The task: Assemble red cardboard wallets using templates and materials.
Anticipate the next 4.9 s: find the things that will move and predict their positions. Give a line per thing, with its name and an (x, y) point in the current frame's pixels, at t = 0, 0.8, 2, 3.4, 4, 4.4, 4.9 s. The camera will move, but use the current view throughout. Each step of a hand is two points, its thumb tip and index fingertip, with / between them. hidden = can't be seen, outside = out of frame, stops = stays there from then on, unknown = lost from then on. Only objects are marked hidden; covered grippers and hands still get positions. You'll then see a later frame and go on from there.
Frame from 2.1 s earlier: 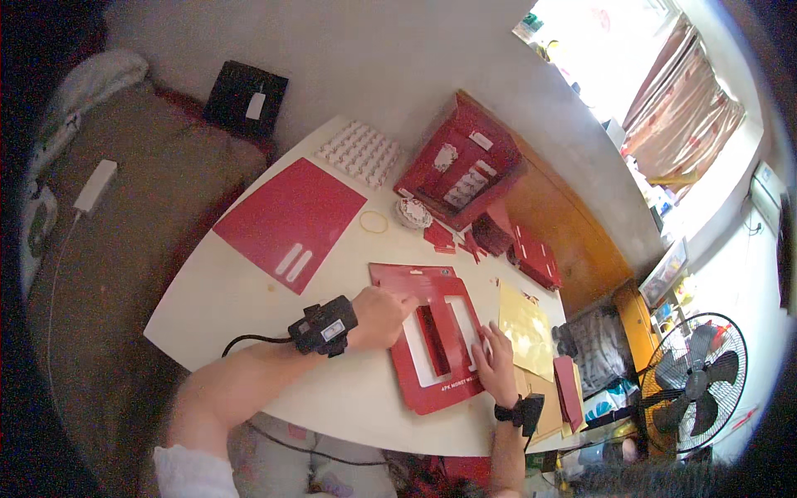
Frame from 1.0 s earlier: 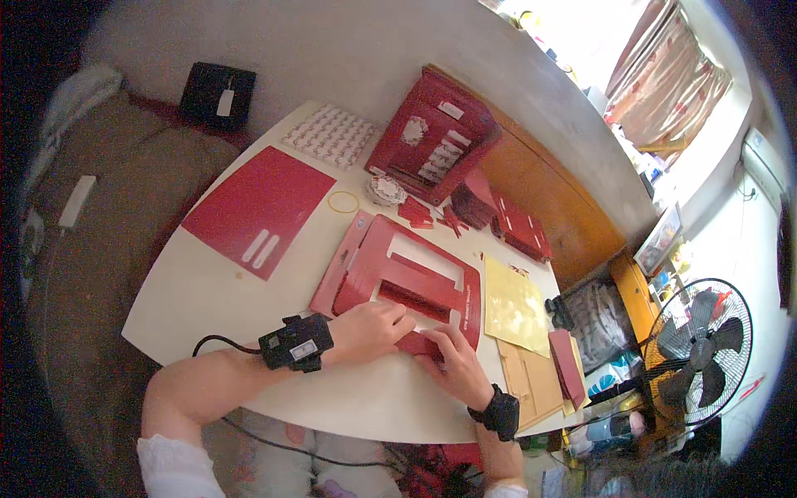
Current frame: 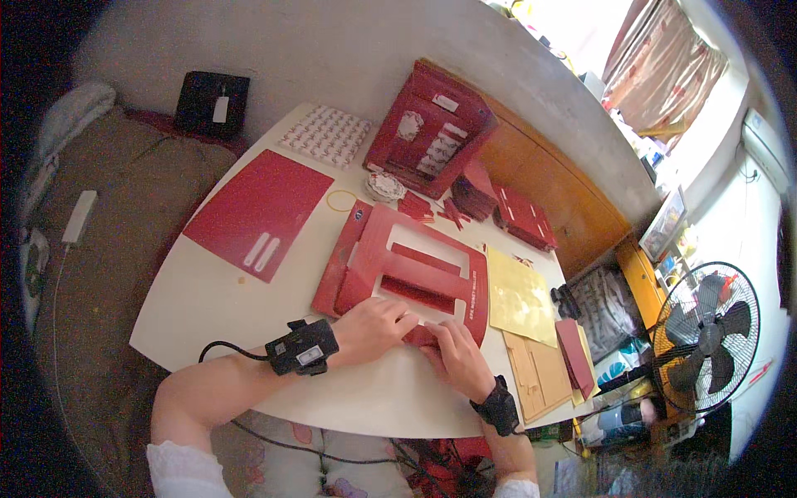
red cardboard wallet package with cutout windows: (406, 276) (404, 277) (402, 279) (403, 276) (400, 270) (400, 267) (385, 269)
left hand: (397, 335)/(403, 324) (399, 341)/(404, 321) (401, 336)/(407, 326) (393, 339)/(392, 329) (391, 325)/(397, 310) (394, 320)/(403, 302) (407, 338)/(424, 316)
right hand: (426, 349)/(429, 325) (423, 348)/(426, 322) (419, 344)/(419, 326) (416, 342)/(415, 333) (472, 312)/(483, 297) (453, 329)/(451, 319) (429, 339)/(427, 324)

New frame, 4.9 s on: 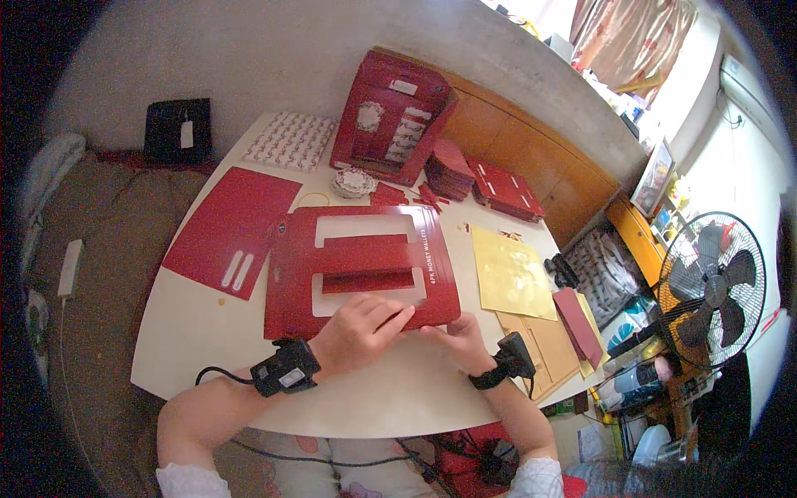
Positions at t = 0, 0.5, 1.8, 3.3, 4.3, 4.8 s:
red cardboard wallet package with cutout windows: (362, 268) (349, 271) (399, 263) (414, 279) (424, 278) (424, 279)
left hand: (395, 335)/(408, 310) (387, 327)/(396, 310) (366, 326)/(347, 258) (381, 316)/(387, 308) (382, 329)/(390, 314) (383, 329)/(391, 316)
right hand: (419, 331)/(415, 316) (431, 314)/(442, 293) (463, 312)/(463, 301) (402, 340)/(398, 316) (403, 332)/(405, 321) (405, 332)/(411, 328)

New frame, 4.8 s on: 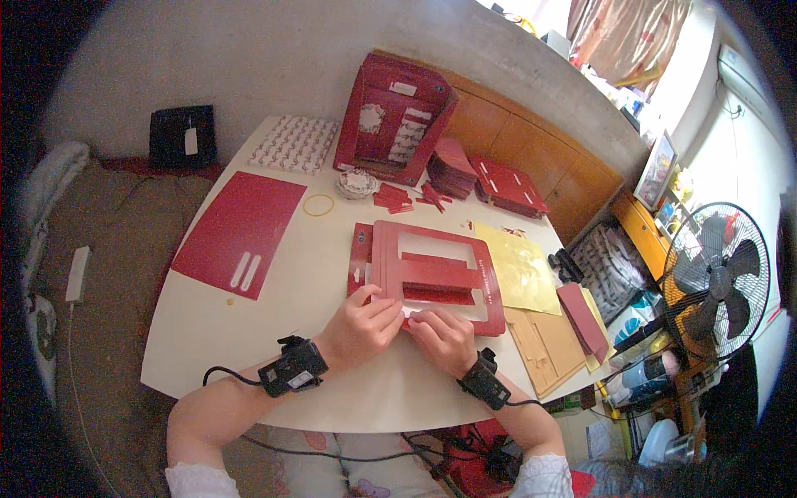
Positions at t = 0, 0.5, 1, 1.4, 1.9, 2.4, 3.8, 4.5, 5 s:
red cardboard wallet package with cutout windows: (428, 276) (417, 265) (393, 269) (392, 267) (387, 263) (394, 258) (405, 253) (394, 258) (372, 268)
left hand: (389, 327)/(397, 313) (381, 311)/(389, 300) (383, 329)/(388, 314) (381, 321)/(385, 310) (377, 316)/(382, 305) (381, 313)/(385, 296) (371, 297)/(374, 282) (375, 310)/(378, 299) (384, 331)/(389, 318)
right hand: (411, 329)/(416, 325) (431, 316)/(427, 301) (419, 327)/(409, 309) (436, 315)/(425, 301) (452, 304)/(443, 288) (475, 294)/(463, 280) (481, 291)/(471, 280) (444, 312)/(436, 298) (420, 334)/(410, 316)

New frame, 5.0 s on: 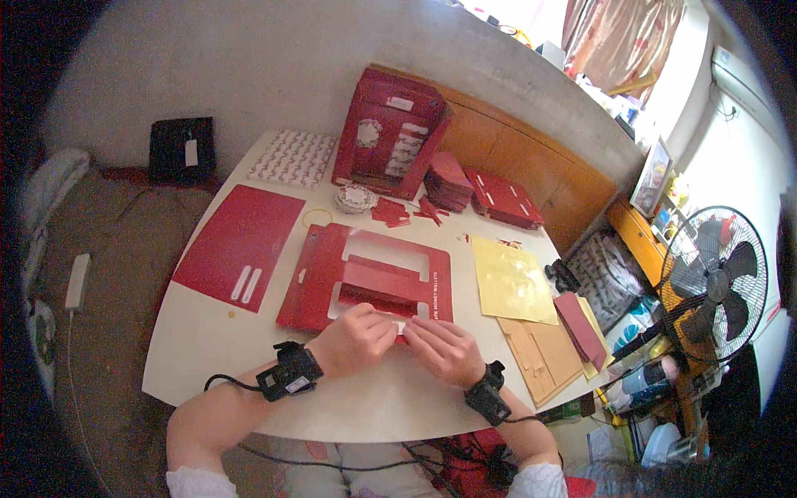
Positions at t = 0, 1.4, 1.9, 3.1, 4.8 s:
red cardboard wallet package with cutout windows: (371, 281) (410, 272) (402, 293) (378, 313) (374, 284)
left hand: (382, 343)/(388, 330) (336, 288)/(339, 282) (325, 277)/(334, 265) (330, 274)/(336, 247) (390, 330)/(400, 314)
right hand: (419, 345)/(408, 328) (442, 330)/(435, 317) (505, 304)/(500, 276) (440, 340)/(434, 328) (434, 339)/(430, 325)

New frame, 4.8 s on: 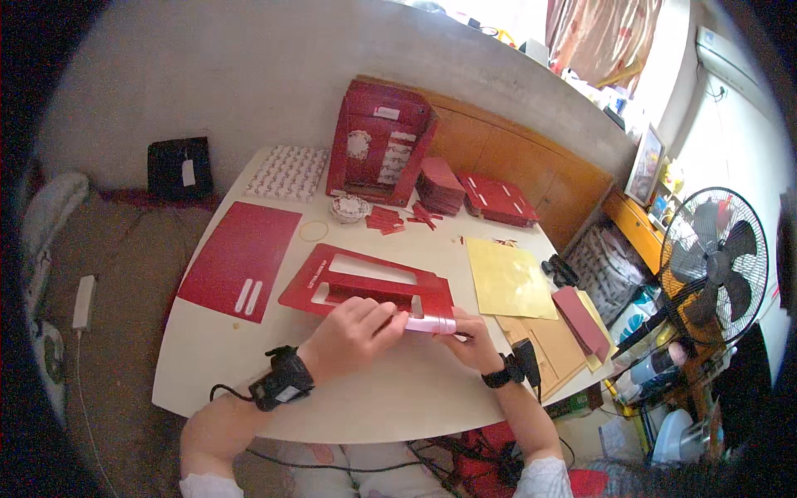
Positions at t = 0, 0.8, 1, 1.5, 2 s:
left hand: (387, 333)/(396, 316) (387, 334)/(391, 321) (385, 336)/(387, 326) (385, 337)/(384, 332) (381, 337)/(379, 337)
right hand: (433, 340)/(428, 327) (419, 354)/(411, 342) (418, 358)/(413, 347) (414, 365)/(406, 346) (420, 353)/(433, 337)

